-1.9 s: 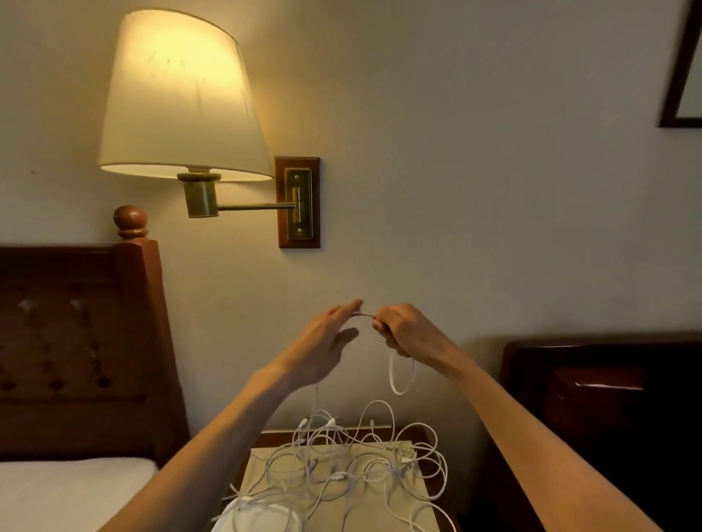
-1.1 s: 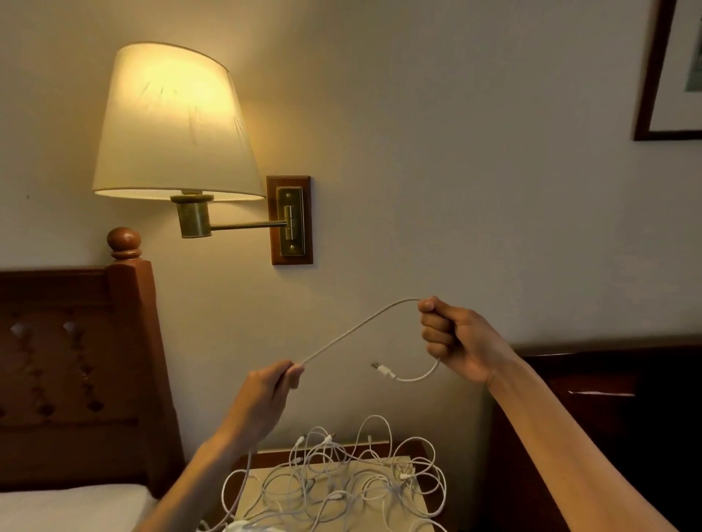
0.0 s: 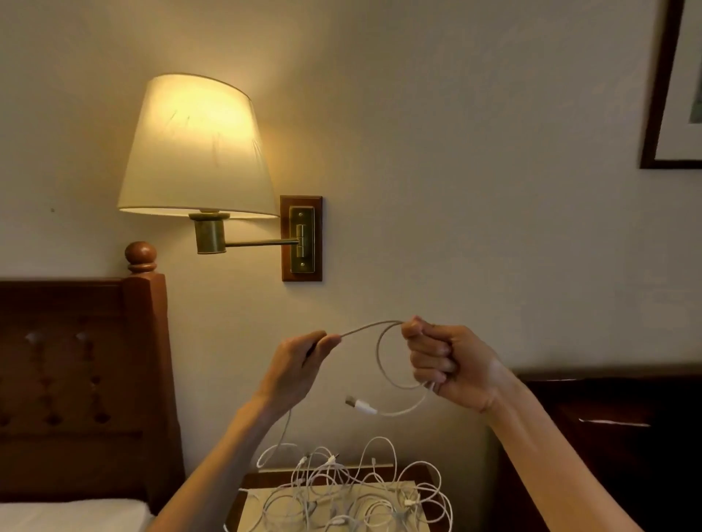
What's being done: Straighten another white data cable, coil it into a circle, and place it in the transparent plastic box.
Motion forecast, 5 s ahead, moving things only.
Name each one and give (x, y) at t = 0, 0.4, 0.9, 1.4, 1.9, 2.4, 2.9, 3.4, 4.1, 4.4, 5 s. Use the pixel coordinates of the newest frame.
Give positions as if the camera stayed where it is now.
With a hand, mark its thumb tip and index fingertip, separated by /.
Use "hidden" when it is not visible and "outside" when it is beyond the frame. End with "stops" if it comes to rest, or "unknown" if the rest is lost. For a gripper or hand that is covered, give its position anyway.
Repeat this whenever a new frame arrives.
white data cable: (384, 346) (394, 316) (402, 364) (401, 336) (420, 315) (387, 343) (422, 315) (402, 376) (399, 343) (393, 337) (395, 339)
left hand: (337, 334)/(326, 360) (345, 365)/(318, 393) (390, 340)/(378, 354) (345, 334)/(336, 362) (382, 353)/(378, 358) (383, 310)/(374, 316) (358, 368)/(354, 394) (392, 356)/(386, 369) (319, 409)/(326, 431) (303, 393)/(316, 392) (305, 373)/(315, 382)
right hand: (406, 324)/(410, 331) (424, 295)/(418, 311) (385, 322)/(380, 358) (419, 300)/(428, 308) (427, 277)/(418, 294) (393, 310)/(384, 339) (438, 279)/(435, 293) (377, 333)/(378, 367) (412, 308)/(415, 322) (407, 302)/(407, 319) (412, 309)/(412, 323)

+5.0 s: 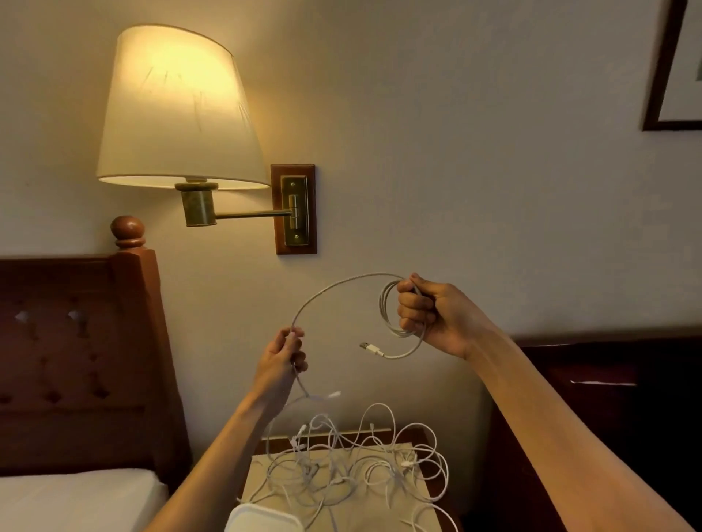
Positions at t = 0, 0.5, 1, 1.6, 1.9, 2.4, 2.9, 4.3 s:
white data cable: (393, 307) (392, 321) (400, 338) (387, 344) (392, 331) (369, 332) (364, 327) (328, 318)
left hand: (303, 344)/(313, 352) (312, 337)/(317, 355) (406, 369)/(377, 391) (358, 317)/(349, 335) (323, 322)/(329, 328) (335, 311)/(344, 305) (361, 323)/(362, 332) (300, 293)/(301, 326)
right hand: (409, 277)/(409, 290) (410, 288)/(409, 302) (388, 295)/(384, 318) (390, 306)/(391, 338) (401, 296)/(408, 305) (381, 302)/(385, 307) (378, 283)/(372, 309) (369, 332)/(360, 333)

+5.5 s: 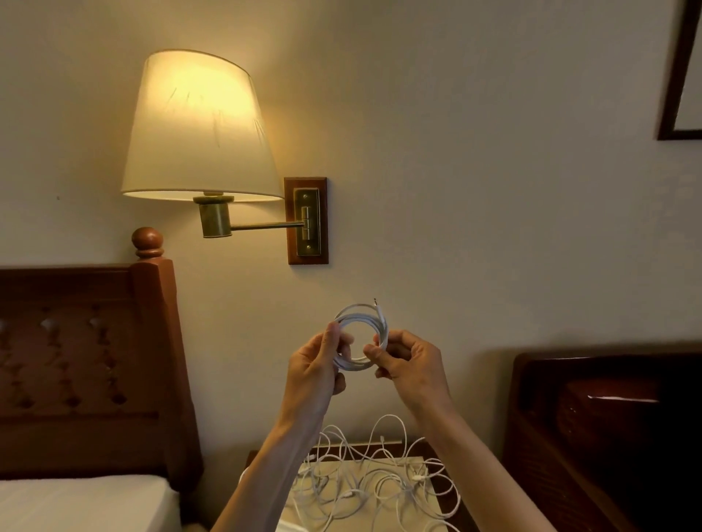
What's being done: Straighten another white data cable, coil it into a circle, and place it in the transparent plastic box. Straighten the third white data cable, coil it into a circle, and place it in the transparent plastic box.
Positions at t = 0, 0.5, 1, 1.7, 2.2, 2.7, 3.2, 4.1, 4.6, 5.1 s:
white data cable: (360, 339) (362, 338) (371, 387) outside outside outside outside outside outside hidden
white plastic box lid: (290, 528) (290, 528) (290, 528) (290, 528) (290, 528) (290, 528) (290, 528) outside outside outside
left hand: (335, 323)/(353, 342) (324, 340)/(348, 345) (351, 390)/(361, 398) outside outside outside outside outside (365, 515)/(367, 509) outside
right hand: (366, 348)/(370, 342) (366, 350)/(370, 350) (398, 380)/(388, 382) outside outside outside outside outside outside outside

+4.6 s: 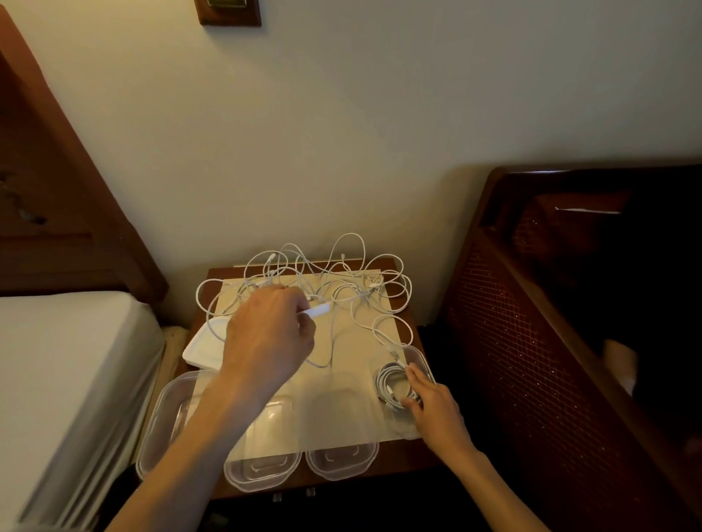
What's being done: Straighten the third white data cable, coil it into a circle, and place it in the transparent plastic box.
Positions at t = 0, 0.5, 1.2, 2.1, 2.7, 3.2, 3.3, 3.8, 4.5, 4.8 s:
white data cable: hidden hidden hidden hidden (347, 243) (312, 101) (292, 80) (283, 59) (280, 57) (269, 83)
white plastic box lid: (302, 314) (416, 374) (412, 385) (408, 377) (384, 348) stops
left hand: (304, 307)/(308, 302) (420, 416)/(423, 414) (404, 389)/(391, 354) (397, 376)/(392, 349) (320, 312)/(321, 292) (280, 178)/(282, 158) (266, 118)/(258, 65) (299, 106)/(300, 98) outside/(224, 12) outside/(128, 14)
right hand: (401, 395)/(407, 361) (459, 384)/(456, 362) (419, 383)/(411, 353) (415, 373)/(407, 345) (347, 260)/(342, 261) (327, 98)/(325, 96) (315, 73)/(313, 74) (307, 34)/(284, 7) (321, 104)/(354, 126) (394, 110)/(408, 136)

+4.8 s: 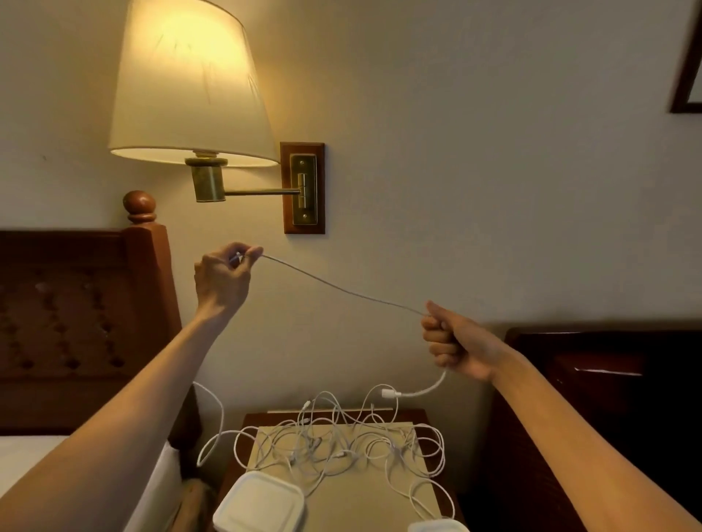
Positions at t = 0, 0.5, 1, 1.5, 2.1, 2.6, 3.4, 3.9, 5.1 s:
white data cable: (340, 289) (376, 288) (378, 296) (386, 274) (403, 256) (387, 282) (416, 245) (384, 288) (378, 294)
left hand: (257, 242)/(257, 249) (330, 322)/(324, 339) (370, 254)/(371, 271) (347, 267)/(338, 292) (396, 301)/(366, 324) (385, 250)/(376, 261) (399, 299)/(367, 321) (377, 254)/(370, 270) (365, 256)/(361, 276)
right hand: (426, 306)/(438, 326) (419, 255)/(405, 268) (386, 270)/(365, 285) (410, 247)/(413, 257) (404, 224)/(388, 243) (388, 247)/(378, 282) (420, 214)/(406, 234) (389, 256)/(377, 285) (379, 260)/(367, 292)

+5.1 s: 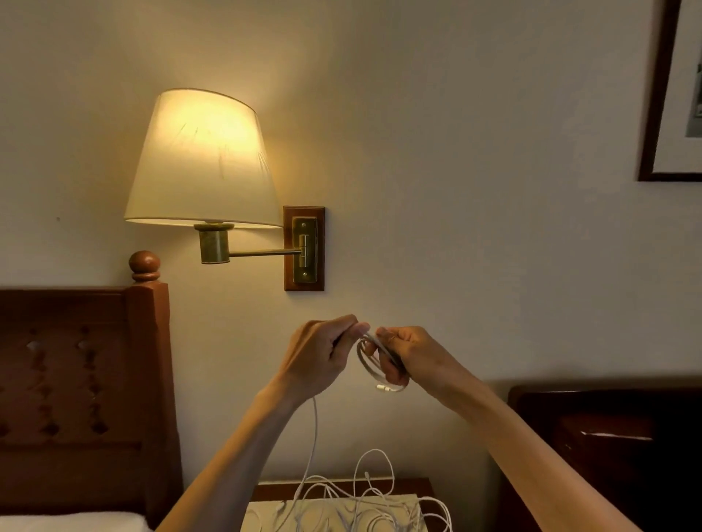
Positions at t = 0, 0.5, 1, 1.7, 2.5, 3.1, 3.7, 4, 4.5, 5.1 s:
white data cable: (380, 361) (400, 327) (386, 335) (381, 351) (384, 377) (361, 363) (348, 351) (335, 347) (348, 370) (327, 372)
left hand: (365, 323)/(362, 342) (319, 340)/(315, 364) (392, 381)/(369, 404) (323, 328)/(317, 348) (386, 369)/(379, 374) (337, 333)/(347, 356) (320, 318)/(331, 340) (307, 317)/(317, 340) (346, 349)/(341, 377) (313, 338)/(323, 362)
right hand: (380, 325)/(368, 357) (423, 292)/(419, 303) (380, 308)/(371, 329) (397, 317)/(392, 338) (372, 335)/(363, 370) (376, 319)/(366, 344) (391, 330)/(367, 354) (386, 338)/(364, 343) (374, 349)/(366, 335) (357, 348)/(335, 367)

